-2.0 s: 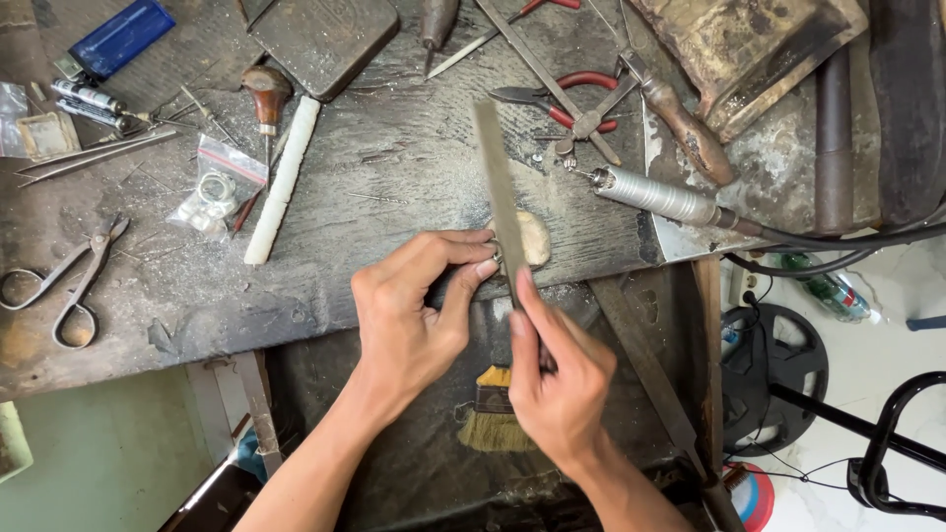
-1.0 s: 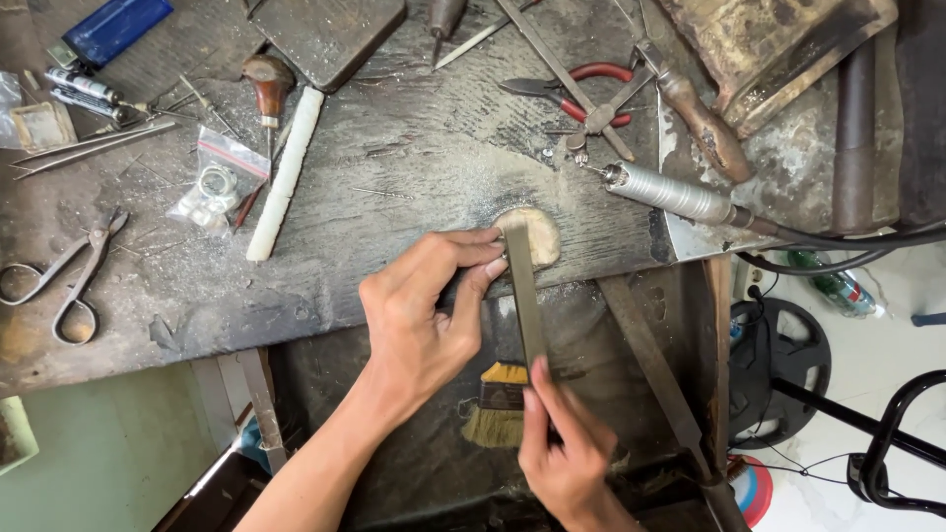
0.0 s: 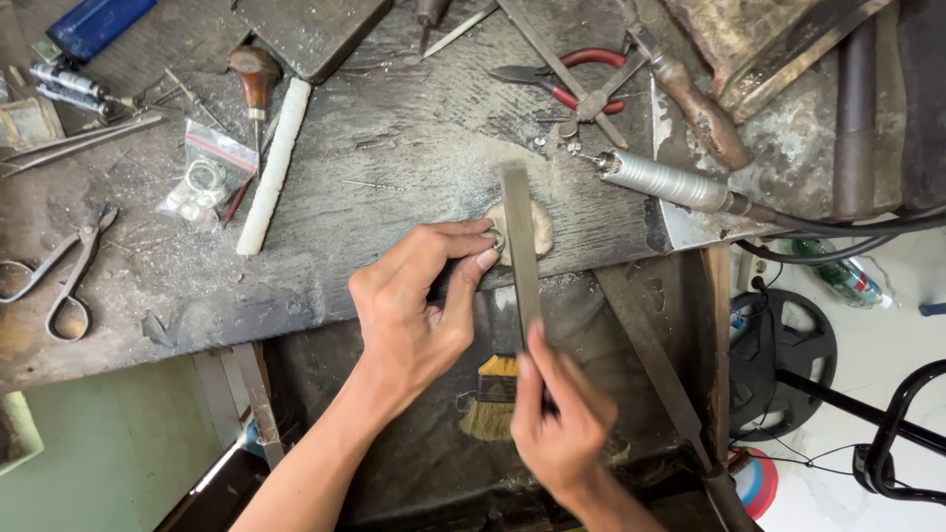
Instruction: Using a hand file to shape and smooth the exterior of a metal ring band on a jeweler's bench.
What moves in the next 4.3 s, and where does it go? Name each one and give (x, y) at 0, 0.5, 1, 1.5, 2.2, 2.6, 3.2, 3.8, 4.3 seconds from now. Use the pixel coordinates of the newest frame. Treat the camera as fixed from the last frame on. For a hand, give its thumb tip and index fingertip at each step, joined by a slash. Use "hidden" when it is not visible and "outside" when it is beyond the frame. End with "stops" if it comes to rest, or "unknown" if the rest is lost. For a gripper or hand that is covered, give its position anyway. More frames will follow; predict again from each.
flat metal hand file: (526, 275) (506, 193) (497, 160) (509, 194) (508, 185) (508, 221) (521, 222) (583, 282) (540, 328)
right hand: (521, 362)/(533, 333) (512, 307)/(525, 275) (508, 280)/(518, 244) (509, 303)/(520, 276) (509, 302)/(522, 272) (512, 315)/(524, 289) (523, 324)/(537, 296) (569, 387)/(605, 340) (549, 412)/(552, 376)

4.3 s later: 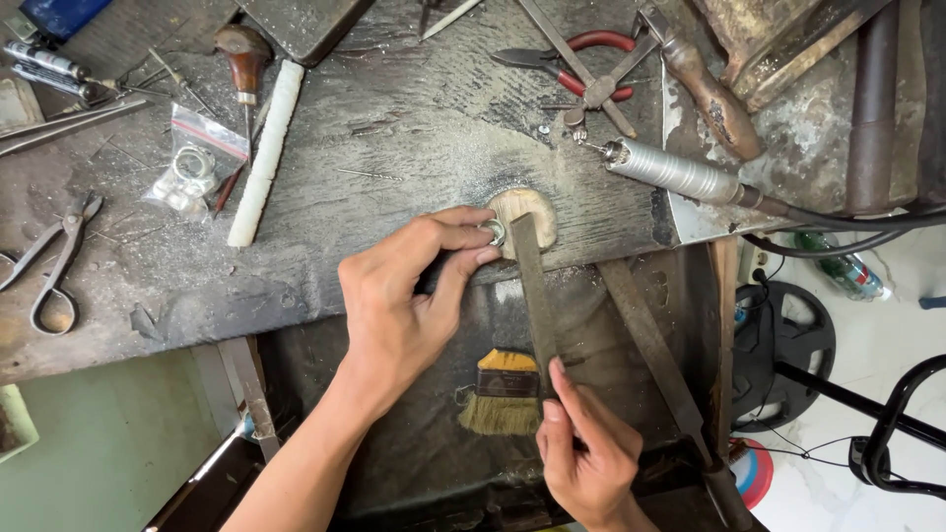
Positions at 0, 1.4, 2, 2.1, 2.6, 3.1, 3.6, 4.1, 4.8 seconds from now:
flat metal hand file: (541, 322) (497, 145) (527, 269) (527, 266) (517, 232) (497, 149) (529, 274) (524, 199) (576, 289)
left hand: (489, 243)/(484, 248) (472, 227)/(485, 243) (474, 229)/(487, 244) (478, 229)/(486, 241) (472, 229)/(485, 241) (466, 228)/(485, 242) (472, 227)/(484, 239) (471, 226)/(487, 241) (486, 233)/(476, 234)
right hand: (550, 408)/(553, 371) (517, 271)/(524, 244) (533, 335)/(540, 313) (538, 340)/(542, 317) (528, 316)/(534, 292) (520, 271)/(522, 247) (530, 339)/(538, 317) (533, 307)/(543, 283) (566, 384)/(596, 343)

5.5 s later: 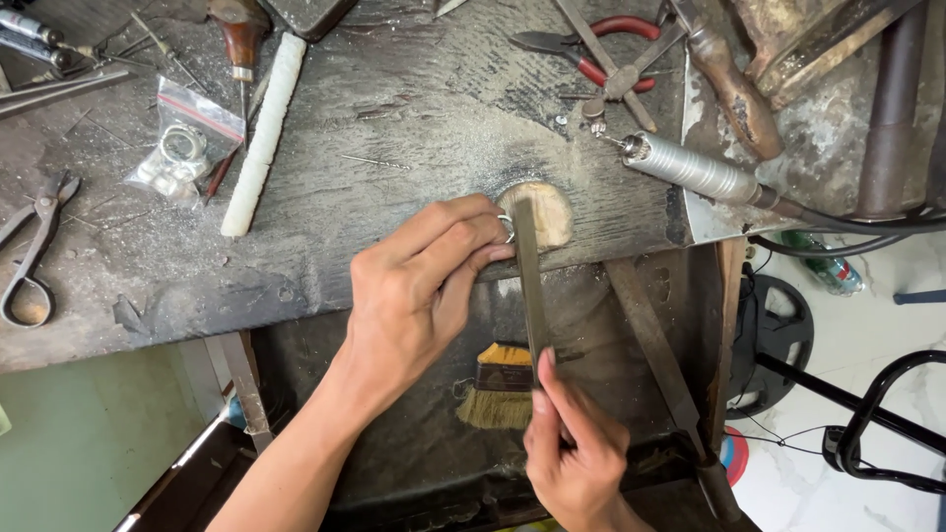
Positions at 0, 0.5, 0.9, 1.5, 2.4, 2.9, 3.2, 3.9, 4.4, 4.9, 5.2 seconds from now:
flat metal hand file: (535, 307) (539, 295) (579, 234) (527, 161) (531, 288) (539, 326) (509, 130) (514, 153) (502, 132) (520, 242) (536, 178)
right hand: (540, 395)/(548, 359) (543, 381)/(553, 349) (563, 394)/(574, 335) (535, 315)/(538, 267) (535, 375)/(544, 341) (539, 413)/(550, 379) (522, 276)/(531, 233) (525, 291)/(540, 250) (524, 271)/(523, 227) (523, 346)/(530, 311) (536, 319)/(544, 277)

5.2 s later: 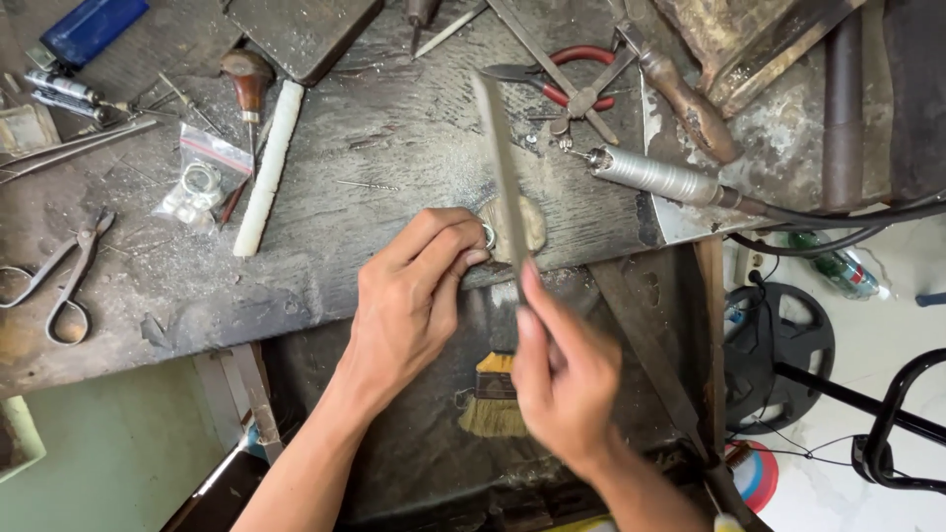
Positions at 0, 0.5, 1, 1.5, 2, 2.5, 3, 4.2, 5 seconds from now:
flat metal hand file: (508, 192) (471, 139) (491, 192) (516, 312) (523, 332) (519, 263) (500, 176) (520, 319) (490, 198)
right hand: (518, 319)/(521, 279) (502, 266)/(496, 221) (503, 307)/(507, 268) (520, 384)/(527, 353) (527, 407)/(535, 372) (519, 364)/(532, 330) (507, 302)/(519, 262) (529, 395)/(531, 362) (504, 313)/(504, 276)

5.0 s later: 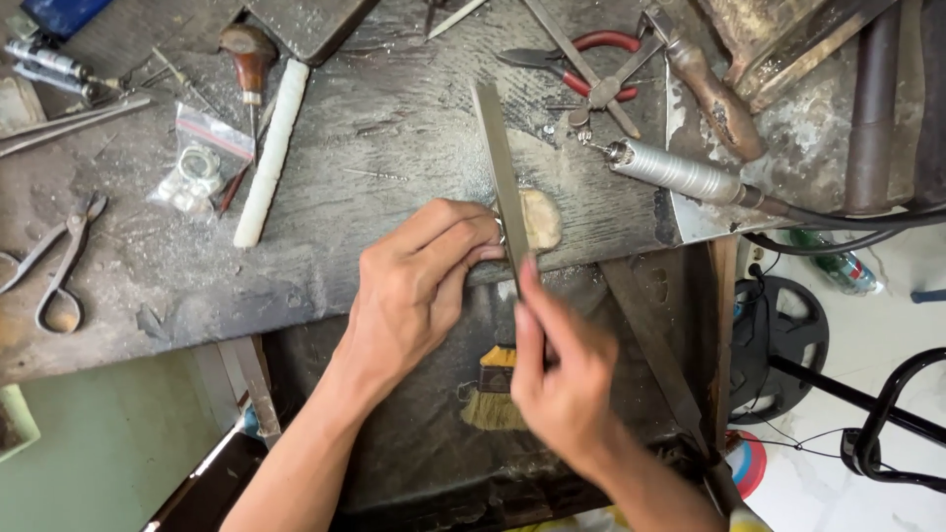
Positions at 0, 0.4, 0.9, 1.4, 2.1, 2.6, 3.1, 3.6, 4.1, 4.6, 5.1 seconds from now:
flat metal hand file: (507, 192) (534, 324) (529, 253) (515, 162) (532, 268) (491, 157) (522, 300) (533, 327) (522, 223) (488, 155) (498, 164)
right hand: (518, 312)/(519, 274) (541, 403)/(547, 367) (533, 360)/(542, 322) (518, 299)/(530, 257) (525, 366)/(539, 331) (524, 286)/(521, 232) (527, 377)/(533, 341) (539, 404)/(544, 369) (526, 335)/(534, 293) (516, 284)/(517, 234) (505, 291)/(517, 247)

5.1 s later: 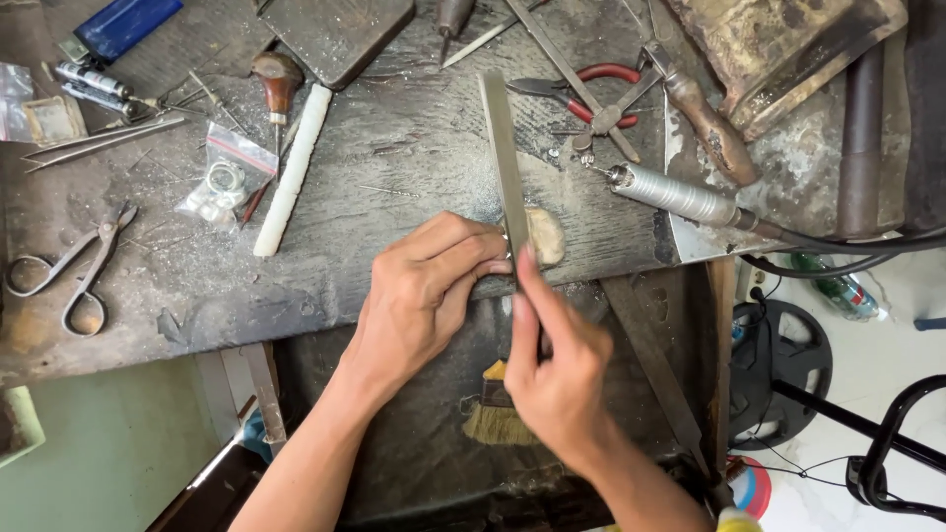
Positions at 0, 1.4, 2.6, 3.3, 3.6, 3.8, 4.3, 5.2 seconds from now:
flat metal hand file: (508, 183) (529, 207) (534, 217) (535, 318) (510, 186) (513, 192) (489, 156) (496, 178)
right hand: (513, 303)/(525, 261) (529, 327)/(539, 286) (528, 333)/(540, 293) (530, 396)/(541, 362) (515, 306)/(526, 263) (529, 319)/(533, 270) (517, 278)/(509, 229) (517, 299)/(519, 249)

